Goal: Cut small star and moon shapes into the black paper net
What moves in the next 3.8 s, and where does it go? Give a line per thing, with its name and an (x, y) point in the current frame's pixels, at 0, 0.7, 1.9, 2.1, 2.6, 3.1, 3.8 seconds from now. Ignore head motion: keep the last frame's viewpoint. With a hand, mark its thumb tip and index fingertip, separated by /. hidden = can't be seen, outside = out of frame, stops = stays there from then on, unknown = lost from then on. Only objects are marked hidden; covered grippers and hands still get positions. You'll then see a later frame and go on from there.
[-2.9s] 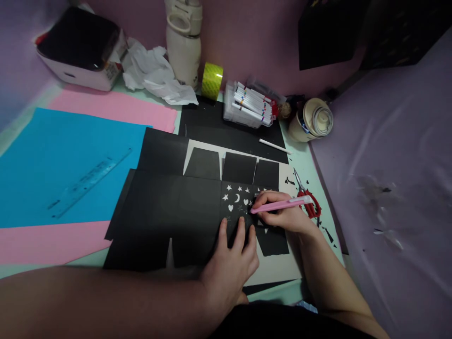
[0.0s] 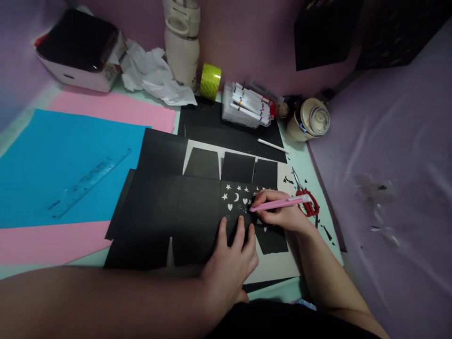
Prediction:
pink pen-style craft knife: (280, 203) (281, 205) (286, 201) (300, 212) (285, 214) (280, 212) (280, 213)
right hand: (259, 211)/(254, 210) (259, 212)/(253, 210) (266, 208)/(261, 205) (272, 212)/(268, 207) (262, 210)/(263, 211) (257, 210)/(258, 212) (257, 209)/(259, 213)

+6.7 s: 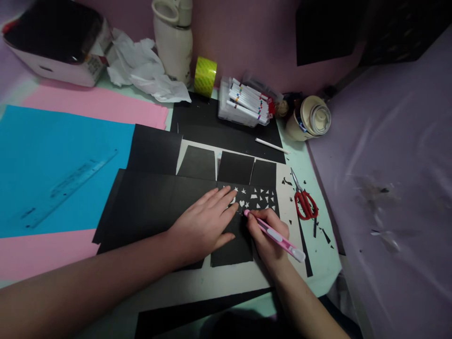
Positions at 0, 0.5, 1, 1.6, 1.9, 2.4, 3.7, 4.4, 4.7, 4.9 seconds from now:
pink pen-style craft knife: (273, 235) (273, 238) (274, 237) (276, 234) (289, 218) (279, 218) (277, 217) (275, 233) stops
black paper box net with cutouts: (193, 206) (193, 206) (193, 206) (193, 206) (193, 206) (193, 206) (193, 206) (196, 224) stops
left hand: (233, 235)/(237, 207) (233, 235)/(236, 206) (233, 235)/(237, 206) (233, 236)/(237, 207) (233, 235)/(237, 206) (233, 236)/(237, 207) (233, 235)/(237, 207) (239, 244)/(238, 205) stops
right hand: (249, 216)/(250, 221) (249, 218)/(250, 224) (250, 217)/(251, 224) (253, 216)/(253, 219) (261, 214)/(262, 211) (257, 215)/(253, 215) (254, 215)/(250, 216) (253, 217)/(255, 218) stops

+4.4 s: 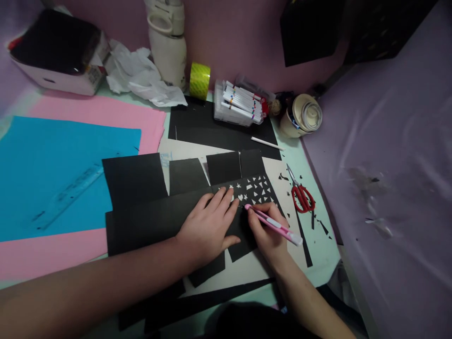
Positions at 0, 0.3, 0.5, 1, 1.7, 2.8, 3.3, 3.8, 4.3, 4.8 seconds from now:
right hand: (251, 211)/(253, 212) (251, 210)/(253, 214) (250, 210)/(252, 213) (249, 214)/(250, 216) (249, 216)/(250, 216) (254, 221)/(247, 223) (257, 219)/(249, 217) (257, 220)/(249, 218) (257, 217)/(250, 217) (259, 217)/(251, 216)

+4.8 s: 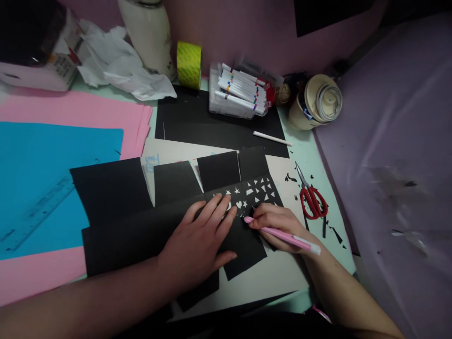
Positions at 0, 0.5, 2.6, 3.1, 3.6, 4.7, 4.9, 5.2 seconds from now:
pink pen-style craft knife: (281, 234) (280, 237) (280, 242) (281, 241) (278, 237) (293, 228) (297, 229) (302, 222)
black paper box net with cutouts: (187, 229) (187, 229) (187, 229) (187, 229) (187, 229) (194, 218) (194, 214) (194, 214)
right hand: (260, 230)/(250, 230) (258, 230)/(249, 231) (259, 236)/(248, 236) (259, 234)/(248, 235) (258, 234)/(248, 232) (265, 225)/(258, 216) (269, 223)/(262, 218) (274, 213)/(270, 204)

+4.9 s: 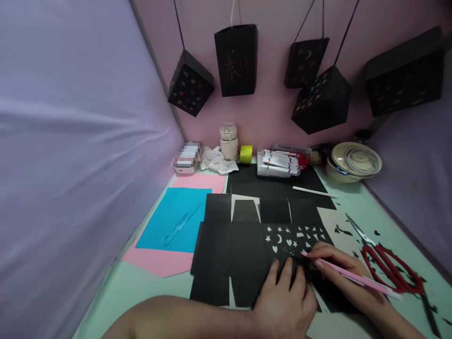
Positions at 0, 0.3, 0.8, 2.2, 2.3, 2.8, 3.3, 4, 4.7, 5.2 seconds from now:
pink pen-style craft knife: (349, 274) (355, 269) (346, 268) (330, 263) (330, 263) (330, 262) (329, 261) (330, 262) (328, 261) (338, 253)
right hand: (315, 261)/(309, 258) (320, 254)/(317, 247) (319, 258)/(314, 255) (308, 256)/(306, 255) (308, 256)/(305, 255) (307, 256)/(305, 256) (306, 255)/(304, 255) (307, 254)/(306, 256) (306, 256)/(303, 254) (316, 247)/(310, 240)

